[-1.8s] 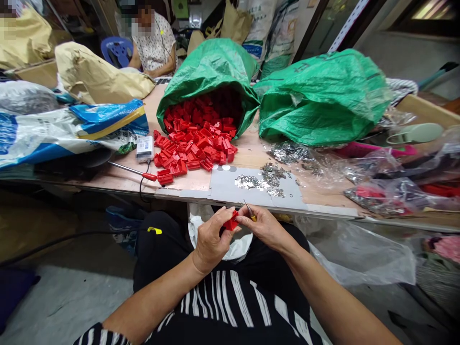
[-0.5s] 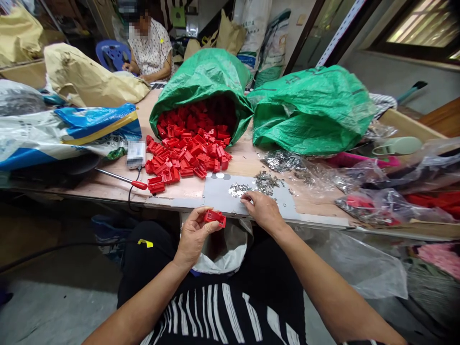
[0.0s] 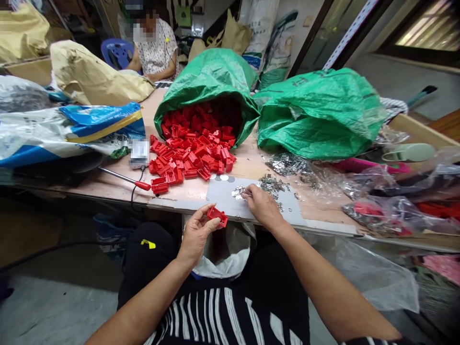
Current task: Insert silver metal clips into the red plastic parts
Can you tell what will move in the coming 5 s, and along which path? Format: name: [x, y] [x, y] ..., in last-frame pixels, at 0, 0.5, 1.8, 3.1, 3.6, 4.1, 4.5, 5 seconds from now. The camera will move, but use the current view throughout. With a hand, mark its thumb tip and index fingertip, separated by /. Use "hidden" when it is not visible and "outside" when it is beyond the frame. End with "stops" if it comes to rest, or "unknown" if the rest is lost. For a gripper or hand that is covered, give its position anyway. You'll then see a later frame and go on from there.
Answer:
red plastic part: [217, 218] [223, 215] [222, 206] [226, 222] [225, 227] [222, 227] [223, 227] hidden
small yellow-handled screwdriver: [244, 217] [246, 215] [235, 214] [238, 221] hidden hidden hidden hidden
silver metal clip: [243, 195] [231, 218] hidden hidden hidden hidden hidden hidden
left hand: [219, 219]/[214, 204] [226, 220]/[222, 203] [226, 214]/[228, 200] [221, 213]/[221, 216] [218, 215]/[227, 220] [216, 216]/[225, 220] [216, 216]/[223, 220] [224, 237]/[222, 229]
right hand: [244, 195]/[245, 196] [230, 219]/[235, 216] [236, 215]/[231, 212] [237, 229]/[229, 210] [238, 228]/[227, 220] [235, 232]/[224, 218] [234, 222]/[223, 219] [231, 187]/[230, 179]

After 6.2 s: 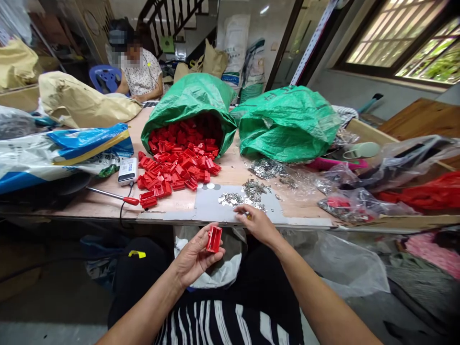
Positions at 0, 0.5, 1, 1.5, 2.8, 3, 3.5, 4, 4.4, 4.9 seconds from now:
red plastic part: [213, 240] [212, 236] [209, 231] [213, 237] [216, 243] [218, 247] [221, 235] [220, 241] [212, 232] [207, 229]
small yellow-handled screwdriver: [247, 215] [245, 215] [243, 215] [228, 225] [234, 231] [234, 231] [239, 227] [235, 231] [243, 216] hidden
silver metal clip: hidden hidden [231, 221] [219, 225] hidden hidden hidden hidden hidden hidden
left hand: [209, 234]/[214, 225] [207, 231]/[211, 228] [217, 237]/[209, 223] [210, 227]/[218, 224] [212, 231]/[220, 224] [216, 233]/[223, 224] [228, 244]/[224, 224] [224, 249]/[224, 233] [212, 236]/[212, 222] [208, 230]/[205, 214]
right hand: [237, 217]/[234, 213] [244, 204]/[243, 203] [234, 217]/[233, 217] [224, 228]/[222, 226] [227, 232]/[227, 232] [223, 237]/[228, 236] [227, 230]/[231, 228] [229, 240]/[225, 231] [231, 219]/[230, 216] [231, 200]/[232, 201]

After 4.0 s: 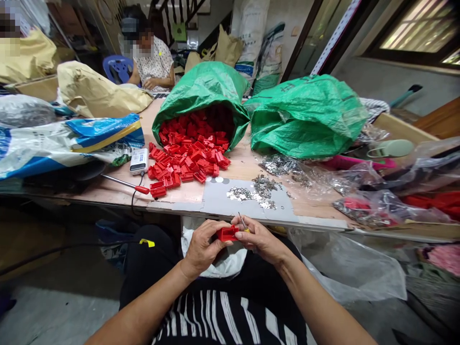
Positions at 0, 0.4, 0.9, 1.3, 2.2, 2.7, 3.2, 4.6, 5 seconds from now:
red plastic part: [228, 234] [220, 225] [215, 222] [217, 218] [222, 223] [224, 223] [223, 220] [222, 210] [221, 207]
small yellow-handled screwdriver: [244, 225] [253, 212] hidden hidden [245, 218] [244, 219] [245, 215] [241, 212] [234, 215]
silver metal clip: hidden hidden hidden [243, 191] [231, 219] hidden hidden hidden hidden
left hand: [232, 242]/[232, 227] [220, 228]/[220, 215] [216, 222]/[213, 207] [221, 221]/[216, 206] [229, 229]/[228, 214] [231, 230]/[230, 215] [230, 226]/[225, 209] [226, 216]/[227, 205] [223, 213]/[228, 199]
right hand: [237, 233]/[233, 225] [239, 214]/[239, 210] [240, 195]/[241, 196] [244, 194]/[242, 192] [232, 218]/[235, 221] [232, 218]/[237, 222] [235, 216]/[238, 221] [238, 216]/[234, 212] [235, 216]/[231, 214]

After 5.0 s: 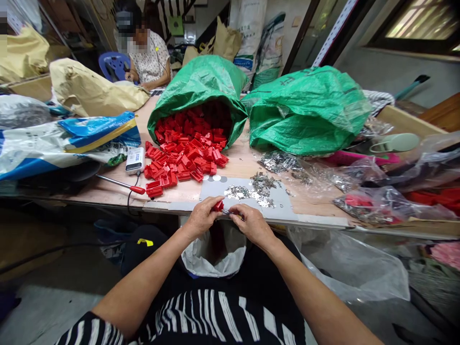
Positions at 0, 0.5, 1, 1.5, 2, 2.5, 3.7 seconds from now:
red plastic part: [218, 206] [218, 206] [218, 206] [214, 210] [219, 221] [218, 221] hidden
small yellow-handled screwdriver: [231, 214] [231, 213] [228, 213] [242, 217] hidden hidden hidden
left hand: [220, 212]/[225, 198] [222, 212]/[225, 199] [223, 213]/[225, 202] [223, 216]/[219, 205] [213, 212]/[220, 214] [212, 212]/[219, 215] [198, 253]/[198, 244]
right hand: [232, 215]/[229, 213] [232, 215]/[228, 214] [230, 214]/[227, 214] [238, 218]/[233, 213] [231, 229]/[221, 214] [230, 226]/[222, 216] [230, 213]/[225, 209]

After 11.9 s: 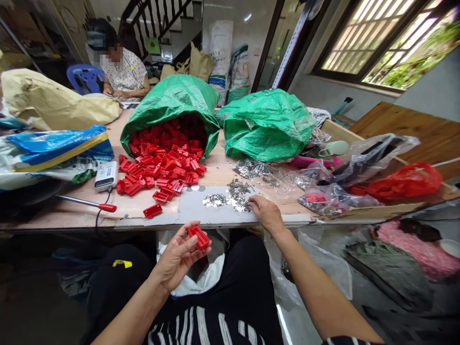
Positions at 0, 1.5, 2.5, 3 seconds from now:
red plastic part: [199, 238] [202, 251] [203, 253] [206, 241]
silver metal clip: [248, 202] [204, 237] hidden hidden
left hand: [197, 236]/[198, 222] [200, 237]/[210, 238] [201, 237]/[210, 229] [208, 247]/[208, 229]
right hand: [251, 202]/[248, 201] [211, 240]/[205, 243] [210, 243]/[215, 241] [212, 237]/[219, 235]

